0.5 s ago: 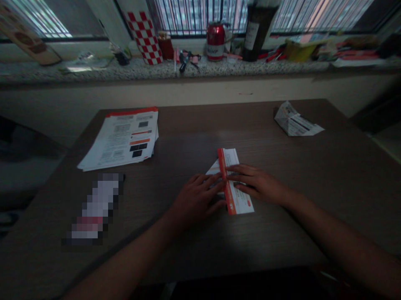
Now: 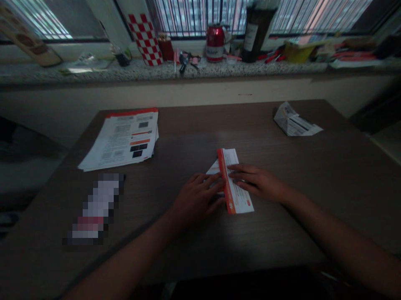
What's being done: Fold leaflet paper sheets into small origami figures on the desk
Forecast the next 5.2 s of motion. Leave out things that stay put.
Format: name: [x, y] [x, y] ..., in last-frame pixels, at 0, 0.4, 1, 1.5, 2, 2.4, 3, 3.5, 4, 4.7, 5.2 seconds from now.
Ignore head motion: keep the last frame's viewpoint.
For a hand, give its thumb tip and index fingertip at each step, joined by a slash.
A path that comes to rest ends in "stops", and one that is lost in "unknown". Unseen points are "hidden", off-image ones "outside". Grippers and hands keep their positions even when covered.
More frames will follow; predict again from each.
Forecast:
left hand: [224, 199]/[227, 182] [226, 194]/[227, 178] [228, 194]/[229, 178] [228, 193]/[230, 177] [228, 193]/[232, 179] [227, 194]/[231, 179] [227, 193]/[230, 179] [222, 187]/[226, 173] [222, 187]/[223, 171] stops
right hand: [239, 185]/[228, 179] [239, 185]/[228, 180] [240, 184]/[229, 180] [238, 179]/[230, 177] [231, 171]/[231, 172] [229, 160]/[228, 162] [227, 147]/[227, 149] [225, 153]/[225, 154] [225, 159]/[227, 159] [228, 179]/[230, 179] [231, 194]/[232, 193]

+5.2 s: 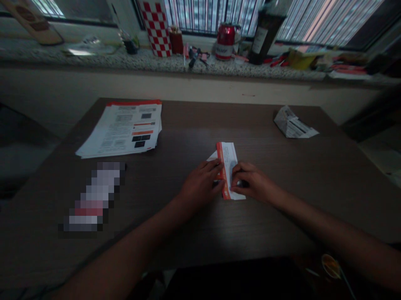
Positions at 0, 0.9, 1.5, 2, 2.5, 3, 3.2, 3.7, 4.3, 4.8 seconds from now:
half-folded white and orange leaflet: [225, 170] [225, 171] [225, 170] [225, 170] [222, 169] [222, 167] [222, 167] [223, 162] [227, 163] [229, 169]
left hand: [223, 181]/[225, 166] [222, 181]/[226, 165] [227, 186]/[226, 168] [221, 186]/[225, 171] [216, 188]/[221, 170] [215, 183]/[220, 172] [217, 190]/[221, 172] [204, 170]/[212, 166] [207, 157]/[205, 153] [212, 171]/[217, 158]
right hand: [232, 188]/[233, 188] [241, 208]/[230, 198] [240, 207]/[228, 194] [243, 179]/[233, 166] [240, 181]/[231, 167] [241, 177]/[232, 169] [244, 173]/[235, 169] [253, 169]/[244, 166] [252, 160]/[246, 157] [247, 161]/[242, 159]

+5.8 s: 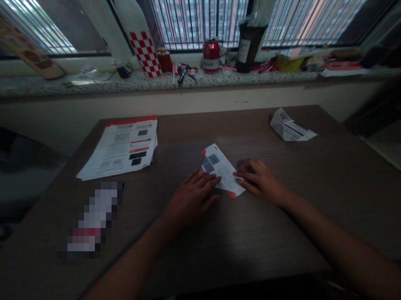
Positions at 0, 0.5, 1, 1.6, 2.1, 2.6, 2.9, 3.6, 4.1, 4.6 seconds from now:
half-folded white and orange leaflet: [220, 172] [218, 176] [217, 184] [219, 181] [219, 177] [219, 175] [220, 175] [220, 174] [220, 181] [220, 182]
left hand: [217, 197]/[222, 179] [218, 196]/[219, 177] [220, 210]/[223, 182] [216, 202]/[219, 183] [215, 193]/[218, 188] [214, 192]/[218, 186] [211, 184]/[216, 175] [210, 189]/[219, 181] [219, 199]/[225, 186] [226, 203]/[227, 183]
right hand: [240, 184]/[233, 176] [238, 190]/[228, 179] [237, 191]/[226, 177] [238, 195]/[229, 180] [239, 194]/[230, 183] [238, 184]/[234, 182] [236, 178]/[234, 176] [234, 175]/[232, 172] [232, 169]/[229, 163] [234, 189]/[225, 181]

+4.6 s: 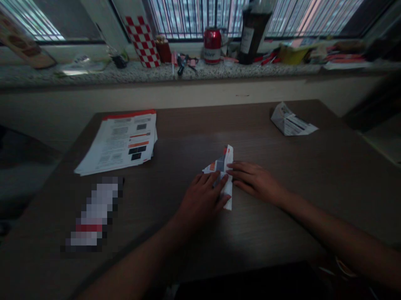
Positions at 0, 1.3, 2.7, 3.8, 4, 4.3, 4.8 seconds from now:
right hand: [236, 183]/[226, 174] [231, 170]/[223, 155] stops

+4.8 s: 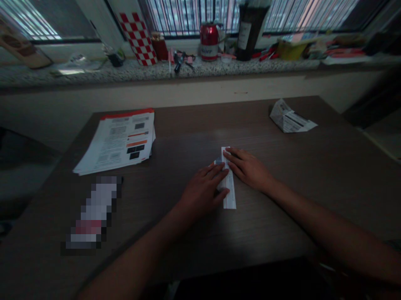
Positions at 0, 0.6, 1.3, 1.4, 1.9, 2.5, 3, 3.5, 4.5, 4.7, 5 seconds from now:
right hand: [229, 165]/[221, 153] [231, 163]/[222, 153] [232, 168]/[232, 169] [232, 169]/[233, 169] [232, 171]/[232, 172] [233, 171]/[233, 172] [230, 155]/[231, 157] [230, 145]/[230, 147] [225, 158]/[226, 157] [225, 160]/[226, 159] [226, 163]/[226, 162]

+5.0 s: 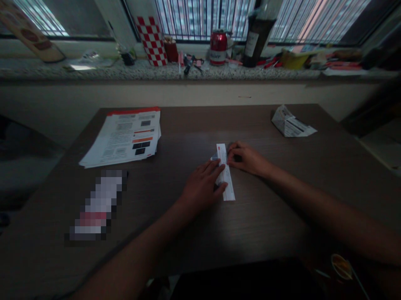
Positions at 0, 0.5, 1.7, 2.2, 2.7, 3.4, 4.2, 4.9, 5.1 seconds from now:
left hand: [225, 184]/[225, 166] [225, 184]/[225, 166] [225, 184]/[225, 166] [225, 184]/[225, 166] [227, 192]/[224, 166] [228, 200]/[224, 166] [225, 189]/[224, 172] [213, 184]/[221, 172] [214, 183]/[220, 171]
right hand: [228, 163]/[229, 162] [229, 170]/[230, 168] [235, 195]/[235, 193] [238, 200]/[234, 196] [245, 211]/[232, 199] [247, 213]/[232, 201] [243, 196]/[232, 187] [233, 178]/[225, 169] [233, 178]/[225, 170]

